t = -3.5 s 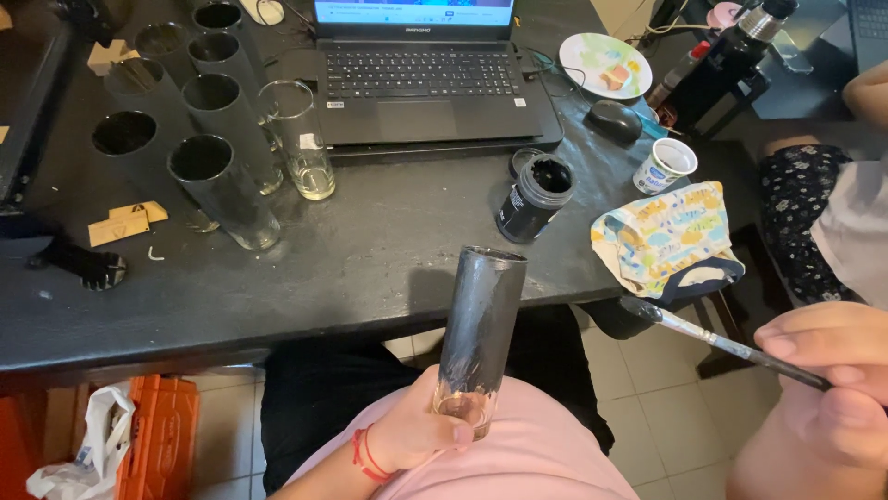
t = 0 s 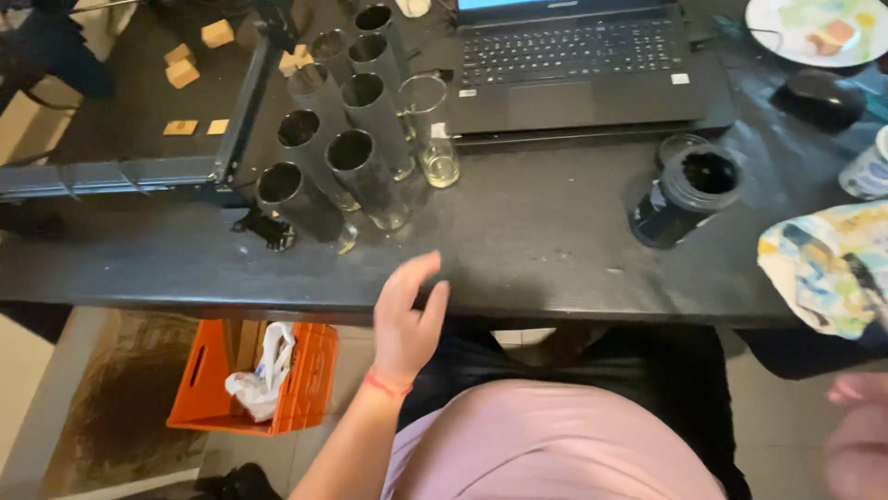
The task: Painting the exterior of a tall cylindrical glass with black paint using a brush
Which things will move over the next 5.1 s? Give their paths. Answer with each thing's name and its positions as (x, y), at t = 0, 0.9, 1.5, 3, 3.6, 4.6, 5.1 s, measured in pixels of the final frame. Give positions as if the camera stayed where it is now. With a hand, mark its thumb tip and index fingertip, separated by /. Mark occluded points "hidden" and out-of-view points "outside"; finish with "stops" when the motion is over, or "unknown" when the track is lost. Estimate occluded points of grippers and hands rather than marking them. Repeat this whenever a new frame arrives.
tall clear glass: (431, 131) (430, 126) (515, 157) (563, 177) (556, 165) stops
jar of black paint: (684, 196) (684, 196) (684, 196) (684, 196) (684, 196) (685, 201) (686, 252)
black-handled paintbrush: hidden outside outside (857, 379) outside outside outside
left hand: (438, 283)/(431, 259) (457, 158)/(416, 147) (526, 199)/(508, 171) (592, 200)/(572, 153) (584, 212)/(551, 158) (696, 246)/(682, 177) (662, 253)/(694, 215)

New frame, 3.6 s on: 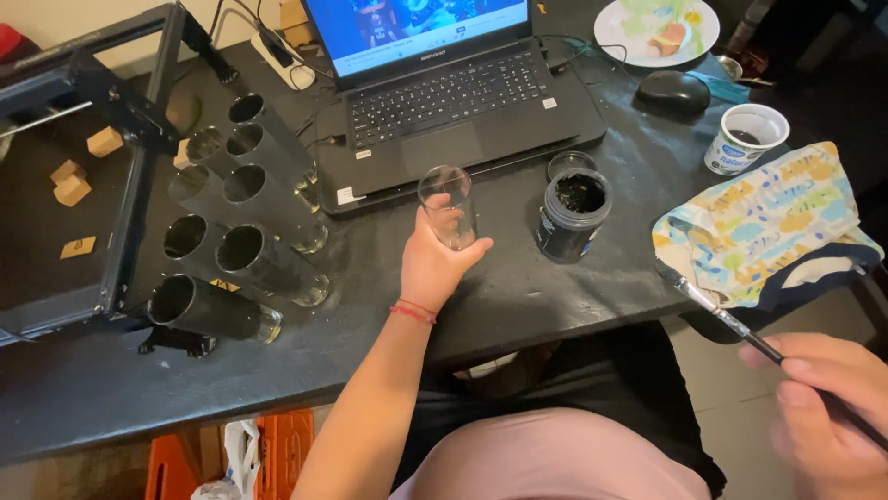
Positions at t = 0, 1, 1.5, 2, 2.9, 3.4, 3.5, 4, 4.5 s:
jar of black paint: (572, 215) (576, 213) (592, 256) (598, 269) (581, 268) (569, 271) (567, 270) (571, 271) (563, 251)
black-handled paintbrush: (777, 358) (840, 361) (774, 381) (692, 326) (774, 406) (679, 330) (675, 322) (687, 293) (698, 292)
left hand: (488, 244)/(448, 200) (594, 254)/(567, 193) (571, 264)/(585, 226) (565, 264)/(588, 240) (576, 264)/(572, 240) (569, 267)/(582, 248) (566, 268)/(583, 247) (578, 269)/(585, 249) (571, 264)/(573, 224)
right hand: (792, 382)/(788, 367) (854, 389)/(878, 379) (770, 384)/(754, 365) (676, 328)/(679, 309) (774, 411)/(768, 393) (663, 327)/(660, 319) (660, 319)/(658, 311) (667, 281)/(660, 296) (734, 285)/(724, 295)

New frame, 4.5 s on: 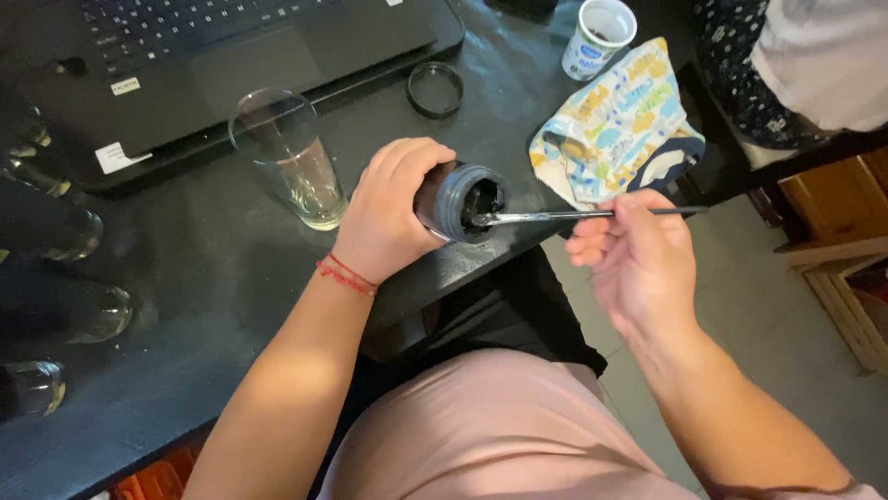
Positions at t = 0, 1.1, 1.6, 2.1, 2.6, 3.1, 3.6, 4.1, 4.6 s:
tall clear glass: (290, 160) (304, 159) (359, 320) (394, 383) (390, 417) (404, 404) (399, 393) (409, 395) (410, 386)
jar of black paint: (458, 201) (422, 192) stops
black-handled paintbrush: (586, 214) (640, 269) (636, 355) (560, 352) (611, 399) (701, 446) (707, 492) (712, 428) (724, 404)
left hand: (458, 207)/(452, 160) (353, 211)/(289, 157) (409, 365)/(392, 325) (449, 457)/(441, 378) (447, 491)/(436, 402) (363, 427)/(431, 372) (348, 406)/(432, 371) (367, 417)/(429, 363) (361, 413)/(422, 354)
right hand: (617, 200)/(609, 213) (673, 281)/(646, 262) (650, 378)/(624, 340) (555, 357)/(538, 337) (596, 398)/(578, 384) (645, 431)/(604, 409) (627, 465)/(588, 453) (647, 412)/(601, 392) (671, 398)/(626, 375)

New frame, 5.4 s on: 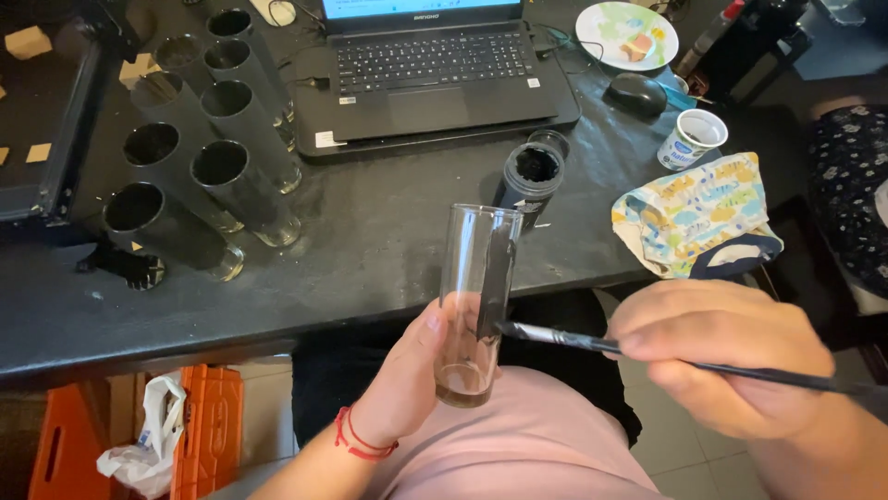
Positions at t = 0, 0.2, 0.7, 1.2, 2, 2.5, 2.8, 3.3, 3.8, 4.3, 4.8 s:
tall clear glass: (476, 304) (479, 302) (480, 302) (475, 320) (475, 332) (474, 336) (471, 330) (469, 330) (474, 331) (478, 327) (482, 324)
black-handled paintbrush: (687, 362) (679, 376) (658, 388) (696, 263) (703, 348) (688, 391) (698, 351) (692, 355) (695, 349) (661, 403) (642, 416)
left hand: (440, 313)/(494, 311) (440, 311)/(494, 311) (446, 314)/(490, 313) (436, 319)/(497, 347) (428, 324)/(502, 346) (429, 323)/(503, 358) (426, 320)/(500, 356) (425, 315)/(503, 368) (429, 314)/(508, 367) (431, 312)/(510, 362) (438, 317)/(500, 360)
right hand: (654, 365)/(622, 349) (640, 376)/(613, 358) (591, 380)/(599, 347) (662, 271)/(654, 242) (644, 344)/(644, 313) (626, 390)/(616, 354) (678, 373)/(661, 330) (653, 366)/(644, 325) (702, 374)/(687, 339) (635, 405)/(621, 370) (633, 417)/(621, 382)

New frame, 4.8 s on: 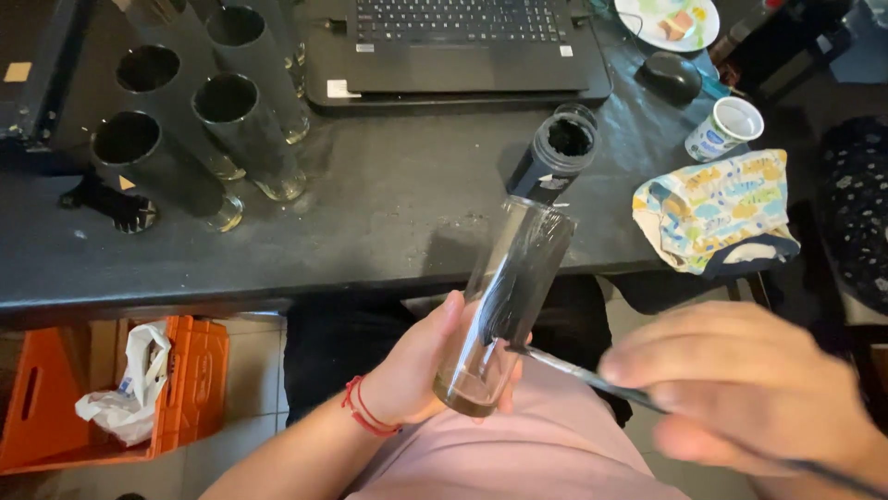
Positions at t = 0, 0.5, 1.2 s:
tall clear glass: (502, 306) (505, 308) (512, 323)
black-handled paintbrush: (687, 421) (738, 355) (744, 373)
left hand: (457, 294)/(517, 344) (459, 301)/(516, 342) (490, 415)/(525, 367)
right hand: (676, 420)/(665, 383) (681, 359)/(687, 326) (700, 345)/(667, 324)

